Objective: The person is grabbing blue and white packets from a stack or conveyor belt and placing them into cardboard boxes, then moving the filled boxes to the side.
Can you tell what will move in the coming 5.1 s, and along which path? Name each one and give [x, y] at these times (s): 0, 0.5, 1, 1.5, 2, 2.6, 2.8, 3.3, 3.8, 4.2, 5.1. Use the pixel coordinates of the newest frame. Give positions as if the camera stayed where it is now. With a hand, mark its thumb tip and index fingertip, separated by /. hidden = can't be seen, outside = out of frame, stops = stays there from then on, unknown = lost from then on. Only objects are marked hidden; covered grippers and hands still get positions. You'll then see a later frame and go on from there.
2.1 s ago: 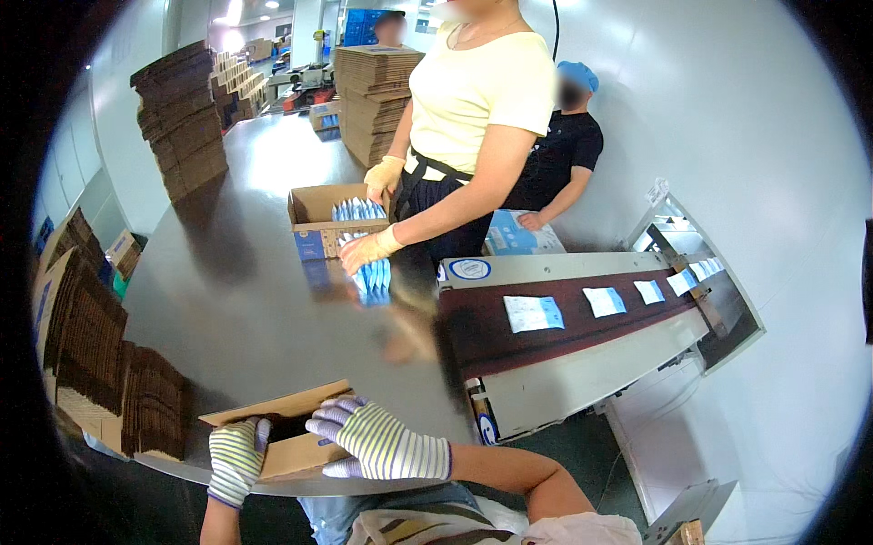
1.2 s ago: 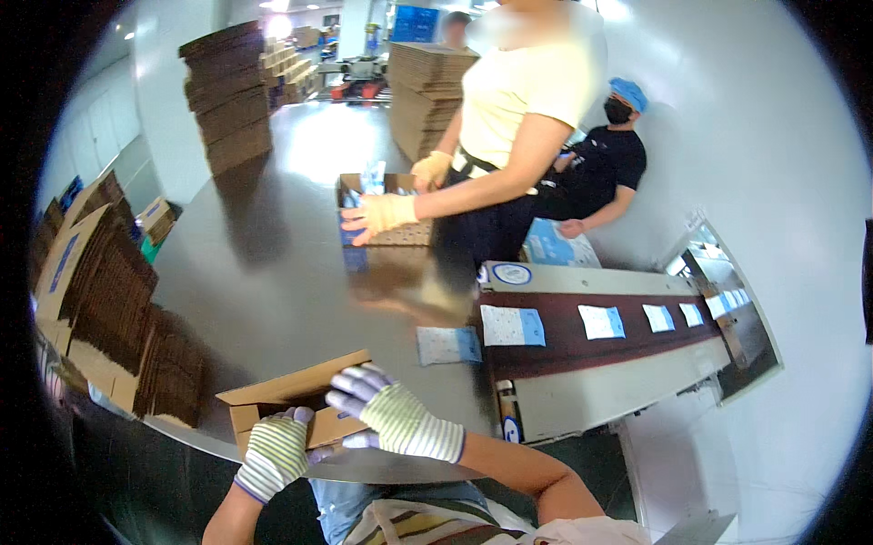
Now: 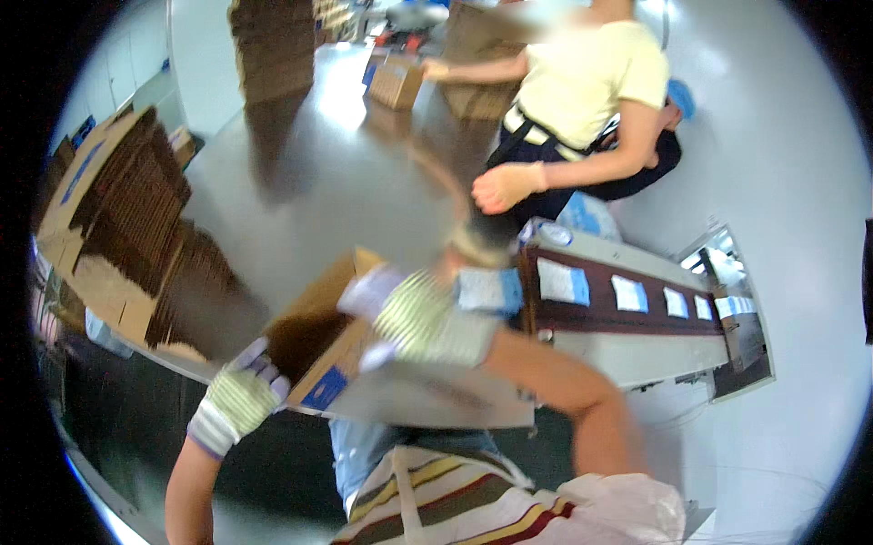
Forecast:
brown and blue cardboard box: [323, 337] [284, 309] [306, 301] [296, 296] [318, 312] stops
bunch of blue and white packets: [488, 289] [488, 289] [491, 296] [345, 280] [310, 344] [304, 377] hidden hidden hidden hidden hidden
bunch of blue and white packets: hidden hidden hidden [496, 292] [496, 292] [496, 292] [496, 292] [496, 292] [461, 368] [486, 316] [296, 311]
left hand: [284, 395]/[279, 385] [316, 386]/[309, 346] [330, 388]/[335, 347] [344, 378]/[348, 350] [310, 341]/[311, 329] [333, 354]/[325, 342] [352, 364]/[333, 357] [349, 359]/[333, 355] [344, 363]/[326, 358] [351, 361]/[335, 357] [370, 370]/[363, 349]
right hand: [395, 334]/[384, 303] [567, 248]/[569, 237] [495, 305]/[490, 284] [344, 324]/[326, 298] [326, 361]/[320, 318] [337, 397]/[325, 320] [373, 376]/[377, 287] [522, 277]/[515, 260] [474, 381]/[468, 350] [501, 331]/[507, 307] [314, 316]/[319, 283]

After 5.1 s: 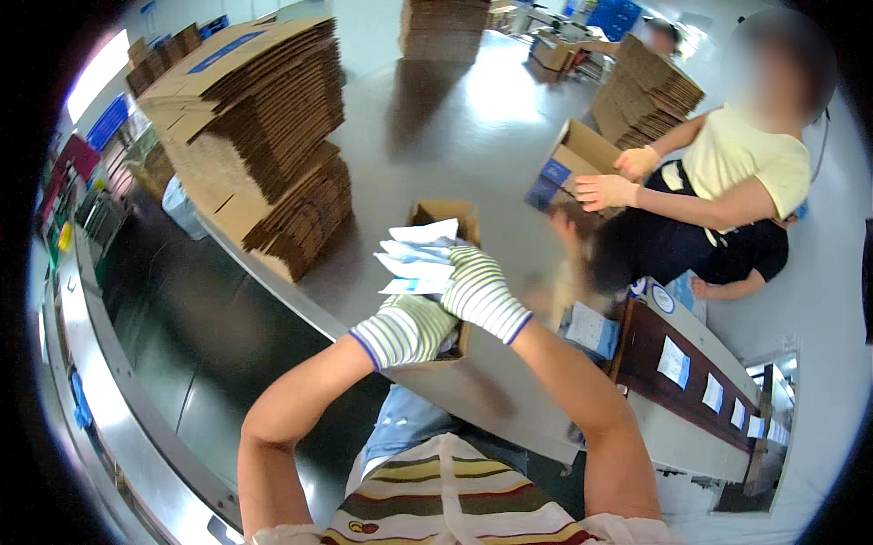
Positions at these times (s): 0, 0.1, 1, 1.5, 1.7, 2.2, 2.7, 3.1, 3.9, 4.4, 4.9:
brown and blue cardboard box: [439, 279] [439, 279] [442, 291] [478, 321] [478, 321] [478, 321] [478, 321] [478, 321] [478, 321] [481, 321] [559, 191]
bunch of blue and white packets: hidden [421, 359] [421, 359] [421, 359] [421, 359] [421, 359] [421, 359] [421, 359] [421, 359] [455, 388] hidden
bunch of blue and white packets: [420, 259] [429, 239] [457, 329] [477, 367] [477, 367] [477, 367] [477, 367] [477, 367] [477, 367] [472, 371] hidden
bunch of blue and white packets: [591, 330] [591, 330] [591, 330] [591, 330] [591, 330] [534, 390] [513, 403] [512, 401] [452, 240] [472, 267] [489, 212]
left hand: [455, 331]/[456, 313] [462, 265]/[464, 246] [441, 308]/[437, 292] [441, 314]/[440, 301] [434, 315]/[433, 303] [443, 312]/[439, 298] [455, 328]/[446, 313] [453, 328]/[447, 311] [493, 335]/[484, 324] [492, 337]/[486, 326] [451, 297]/[462, 266]
right hand: [423, 270]/[437, 246] [425, 282]/[444, 251] [525, 360]/[535, 329] [667, 332]/[671, 327] [638, 330]/[638, 313] [542, 401]/[554, 370] [520, 417]/[532, 392] [512, 411]/[520, 388] [466, 280]/[497, 223] [499, 312]/[520, 258] [460, 301]/[459, 293]

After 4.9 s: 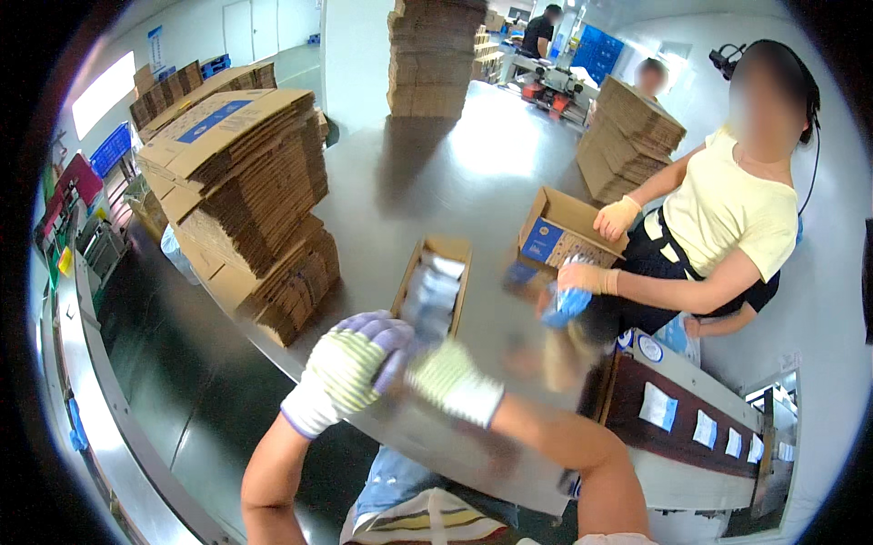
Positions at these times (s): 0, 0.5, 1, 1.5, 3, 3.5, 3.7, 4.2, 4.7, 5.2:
brown and blue cardboard box: [431, 300] [529, 112] stops
brown and blue cardboard box: [221, 125] [221, 125] [240, 120] [349, 34] [437, 395] [455, 372] [464, 348] [438, 396] [460, 365] [477, 356]
left hand: [393, 361]/[399, 337] [240, 126]/[246, 81] [244, 149]/[239, 120] [218, 142]/[237, 83] [415, 383]/[400, 376] [444, 416]/[428, 371] [428, 404]/[418, 359] [330, 427]/[326, 397] [411, 448]/[380, 430] [396, 414]/[393, 413]
right hand: [413, 359]/[413, 351] [436, 406]/[445, 359] [729, 296]/[736, 299] [655, 312]/[665, 291] [482, 385]/[480, 370] [527, 379]/[543, 338] [486, 399]/[523, 344] [415, 417]/[415, 393] [455, 373]/[464, 367] [450, 364]/[453, 355]

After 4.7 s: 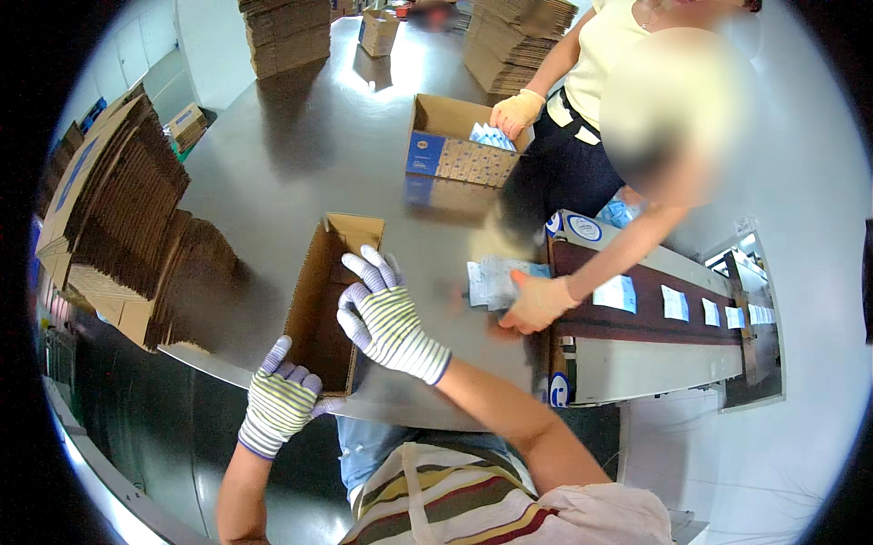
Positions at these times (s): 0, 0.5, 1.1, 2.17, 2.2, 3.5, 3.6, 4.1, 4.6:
left hand: [337, 405]/[301, 397] [304, 376]/[303, 376] [300, 370]/[294, 375] [314, 371]/[307, 375] [314, 372]/[307, 376] [314, 369]/[309, 377] [312, 369]/[308, 377] [311, 369]/[307, 375] [313, 371]/[309, 370]
right hand: [342, 314]/[352, 304] [336, 307]/[335, 297] [379, 308]/[421, 237] [327, 370]/[339, 355] [327, 370]/[338, 355] [384, 360]/[386, 332] [373, 376]/[377, 350] [373, 389]/[375, 361] [376, 391]/[376, 365]

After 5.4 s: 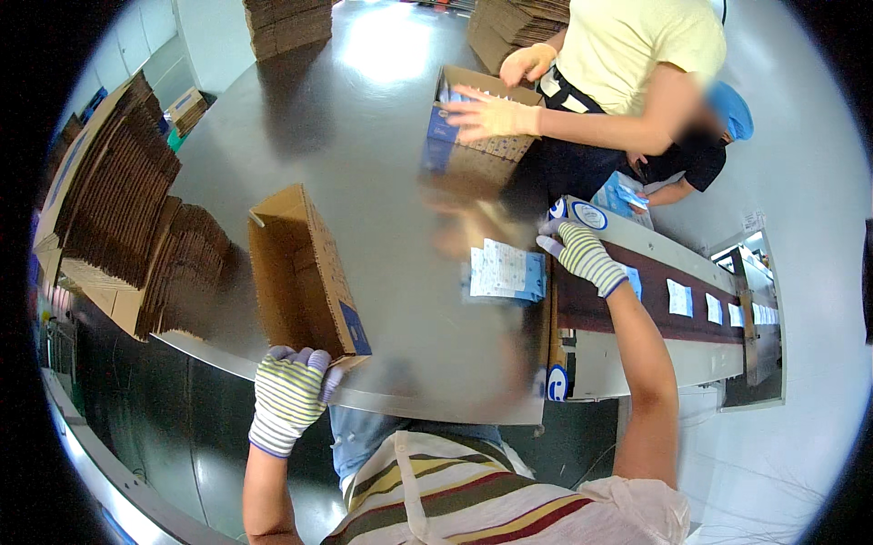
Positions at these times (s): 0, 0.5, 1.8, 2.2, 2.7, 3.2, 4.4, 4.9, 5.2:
brown and blue cardboard box: [306, 279] [307, 276] [298, 281] [303, 302] stops
bunch of blue and white packets: [507, 271] [507, 271] [266, 314] [279, 336] [330, 352] [343, 366] [308, 375] stops
bunch of blue and white packets: hidden hidden [505, 277] [505, 277] [505, 277] [505, 277] [296, 272] [325, 310] [313, 333]
left hand: [334, 372]/[322, 360] [347, 370]/[327, 367] [361, 374]/[360, 356] [302, 256]/[301, 253] [337, 314]/[328, 300] [358, 340]/[330, 339] [366, 336]/[355, 325] [332, 277]/[319, 266] [331, 308]/[321, 304]
right hand: [543, 239]/[547, 234] [531, 250]/[525, 232] [312, 328]/[326, 271] [321, 357]/[318, 293] [339, 400]/[326, 312] [428, 325]/[437, 271] [316, 300]/[305, 252] [326, 379]/[321, 296] [331, 383]/[329, 372]

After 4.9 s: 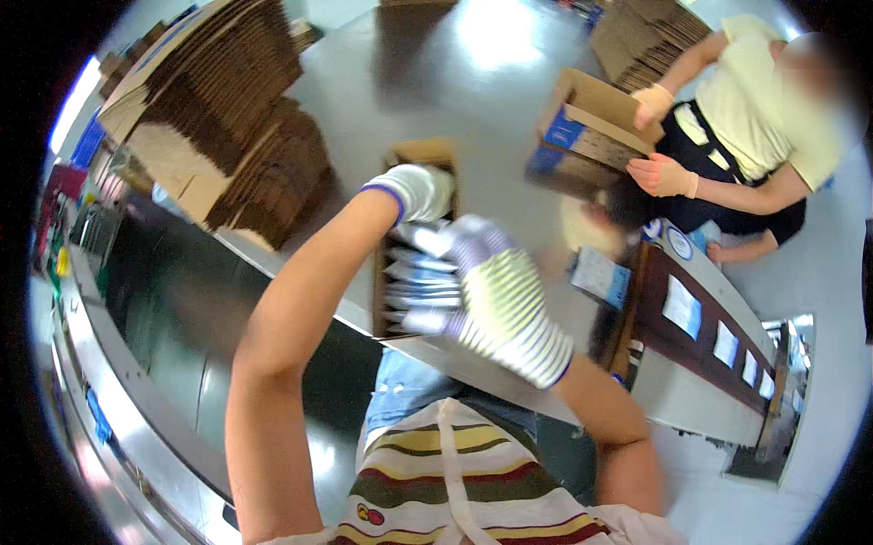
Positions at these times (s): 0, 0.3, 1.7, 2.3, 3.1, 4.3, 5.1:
bunch of blue and white packets: [417, 302] [417, 302] [435, 315] stops
bunch of blue and white packets: [423, 252] [406, 272] [430, 285] [449, 286] stops
bunch of blue and white packets: [602, 277] [602, 277] [602, 277] [547, 332] [548, 326] [547, 323] [472, 133]
left hand: [438, 222]/[425, 209] [428, 252]/[416, 246] [429, 259]/[424, 241] [423, 257]/[419, 241] [424, 254]/[419, 235] [414, 253]/[419, 229] [463, 264]/[447, 245]
right hand: [421, 319]/[444, 233] [416, 326]/[416, 314] [613, 259]/[615, 234] [537, 346]/[548, 307] [526, 326]/[537, 301] [518, 327]/[534, 302] [449, 173]/[463, 119]

